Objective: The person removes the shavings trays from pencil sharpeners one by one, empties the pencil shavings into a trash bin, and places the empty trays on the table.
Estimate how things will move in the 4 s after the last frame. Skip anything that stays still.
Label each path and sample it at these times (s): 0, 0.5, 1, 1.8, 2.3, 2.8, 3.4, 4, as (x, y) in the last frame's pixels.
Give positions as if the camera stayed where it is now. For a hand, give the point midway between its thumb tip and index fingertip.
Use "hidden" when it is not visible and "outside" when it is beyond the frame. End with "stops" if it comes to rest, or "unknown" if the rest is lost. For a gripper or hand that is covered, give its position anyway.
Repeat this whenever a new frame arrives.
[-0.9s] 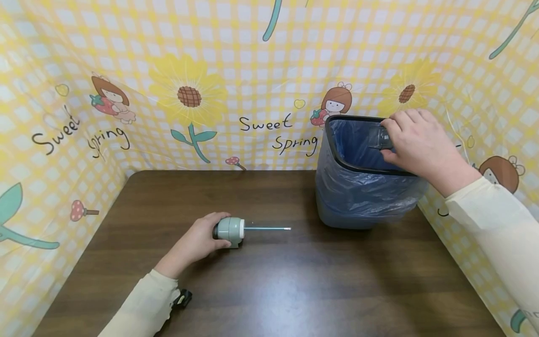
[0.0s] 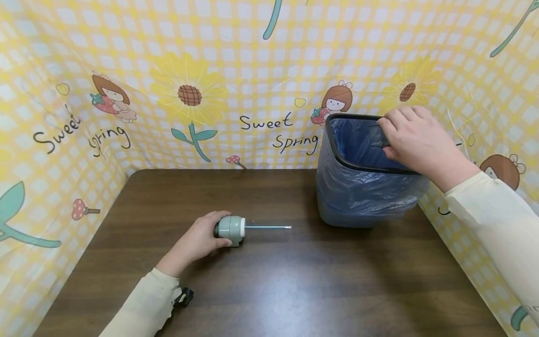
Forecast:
right hand: (373, 135) (375, 133) (375, 134) (373, 129) (374, 126) stops

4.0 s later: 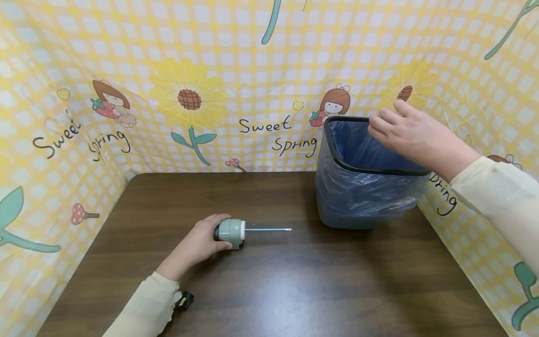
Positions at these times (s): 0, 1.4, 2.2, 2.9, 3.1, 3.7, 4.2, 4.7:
right hand: (369, 126) (383, 128) (382, 133) stops

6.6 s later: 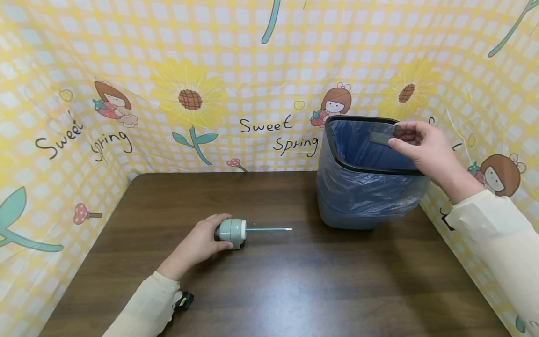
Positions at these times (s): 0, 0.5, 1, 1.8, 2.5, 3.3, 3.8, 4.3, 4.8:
translucent gray shavings tray: (384, 133) (373, 132) (356, 133) (329, 144) (309, 154) (293, 176) (291, 189) (289, 199) (288, 208)
right hand: (381, 133) (371, 132) (356, 133) (327, 144) (310, 154) (294, 177) (291, 189) (288, 199) (287, 208)

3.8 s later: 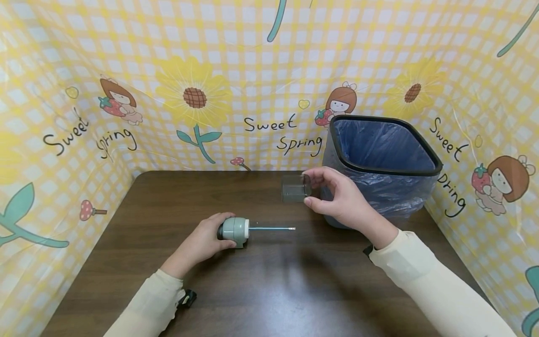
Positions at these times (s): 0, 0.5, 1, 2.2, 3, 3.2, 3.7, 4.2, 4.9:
translucent gray shavings tray: (296, 188) (293, 198) (292, 207) (289, 226) (286, 234) (286, 235) (284, 241) (280, 250) (278, 259)
right hand: (295, 189) (292, 198) (291, 208) (286, 226) (284, 234) (283, 235) (282, 241) (278, 248) (276, 256)

